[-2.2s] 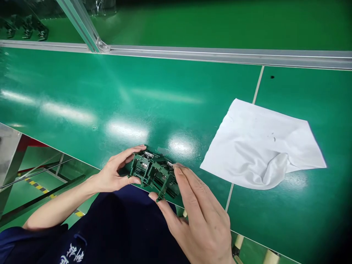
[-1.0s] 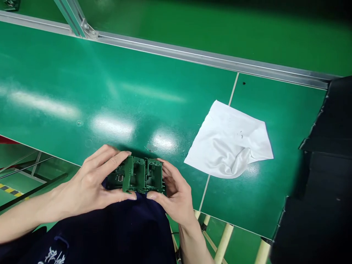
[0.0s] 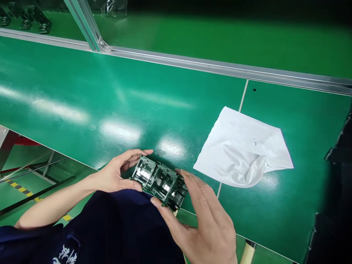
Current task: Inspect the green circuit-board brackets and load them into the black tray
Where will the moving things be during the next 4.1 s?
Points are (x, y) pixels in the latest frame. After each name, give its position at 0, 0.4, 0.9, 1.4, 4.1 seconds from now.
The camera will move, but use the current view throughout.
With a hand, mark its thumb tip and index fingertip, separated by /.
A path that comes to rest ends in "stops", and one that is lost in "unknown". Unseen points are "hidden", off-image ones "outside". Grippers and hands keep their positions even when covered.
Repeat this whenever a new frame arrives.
green circuit-board bracket: (144, 172) (144, 174) (133, 159) (136, 141) hidden
green circuit-board bracket: (169, 188) (168, 187) (196, 200) (224, 202) hidden
left hand: (142, 190)/(149, 154) (141, 190)/(147, 157) (124, 164)/(126, 175) (111, 152)/(109, 149) unknown
right hand: (157, 193)/(178, 167) (162, 194)/(178, 169) (192, 215)/(183, 217) (263, 249)/(191, 229) unknown

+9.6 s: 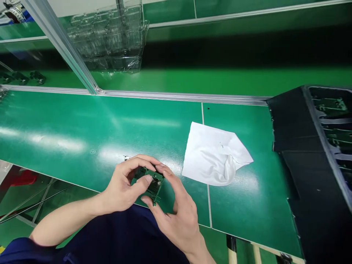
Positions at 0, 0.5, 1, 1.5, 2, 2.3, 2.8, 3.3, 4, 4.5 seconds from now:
green circuit-board bracket: (141, 176) (131, 164) (125, 167) (125, 172) (131, 179) (134, 183) (133, 187) (127, 192) (120, 167) (109, 164)
green circuit-board bracket: (153, 185) (155, 173) (137, 173) (138, 179) (151, 183) (153, 187) (152, 193) (148, 196) (174, 186) (174, 174)
left hand: (151, 177)/(159, 172) (121, 178)/(122, 150) (124, 180)/(126, 156) (124, 185)/(126, 160) (132, 192)/(132, 161) (133, 196)/(137, 163) (129, 202)/(133, 169) (130, 210)/(129, 172) (111, 178)/(117, 186) (112, 172)/(112, 168)
right hand: (148, 191)/(162, 167) (151, 178)/(157, 160) (135, 179)/(139, 160) (138, 186)/(139, 163) (148, 190)/(156, 166) (148, 196)/(157, 170) (145, 203)/(160, 178) (143, 213)/(153, 178) (169, 210)/(165, 212) (170, 188)/(173, 179)

